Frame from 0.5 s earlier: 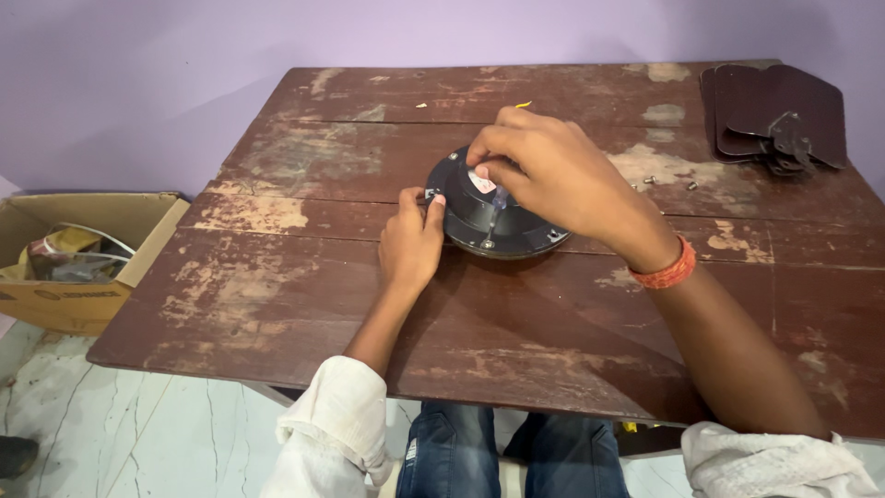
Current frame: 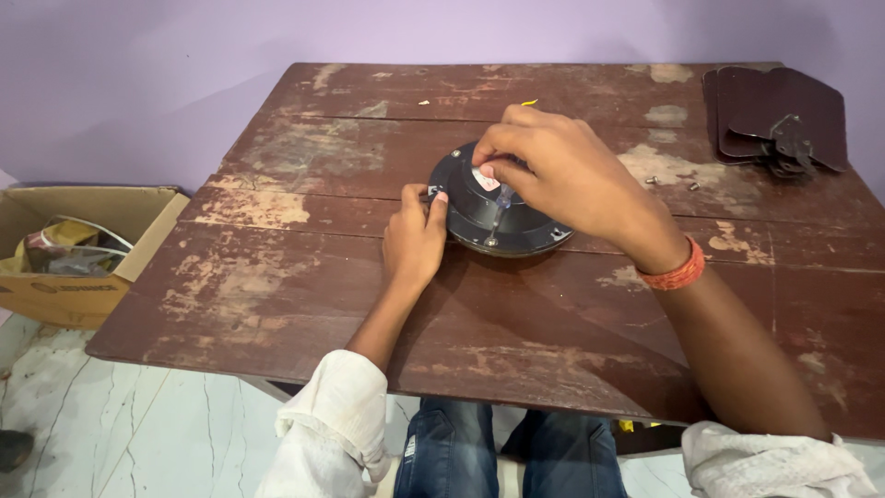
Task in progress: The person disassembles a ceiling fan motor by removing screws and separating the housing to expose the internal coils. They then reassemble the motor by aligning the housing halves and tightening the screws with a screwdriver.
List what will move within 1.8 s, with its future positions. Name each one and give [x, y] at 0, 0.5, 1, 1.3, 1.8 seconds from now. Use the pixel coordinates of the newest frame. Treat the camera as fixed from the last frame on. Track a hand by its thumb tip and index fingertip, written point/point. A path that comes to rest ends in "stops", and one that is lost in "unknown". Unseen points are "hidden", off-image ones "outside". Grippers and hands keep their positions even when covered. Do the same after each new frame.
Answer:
clear screwdriver with red cap: [505, 192] [503, 190] [493, 181] [500, 180] [520, 181]
left hand: [441, 195]/[426, 190] [441, 196]/[426, 193] [443, 196]/[426, 194] [443, 196]/[425, 193] [422, 184]/[419, 205]
right hand: [484, 170]/[483, 159] [495, 164]/[492, 132] [479, 150]/[485, 122] [483, 146]/[500, 129] [500, 140]/[522, 129]

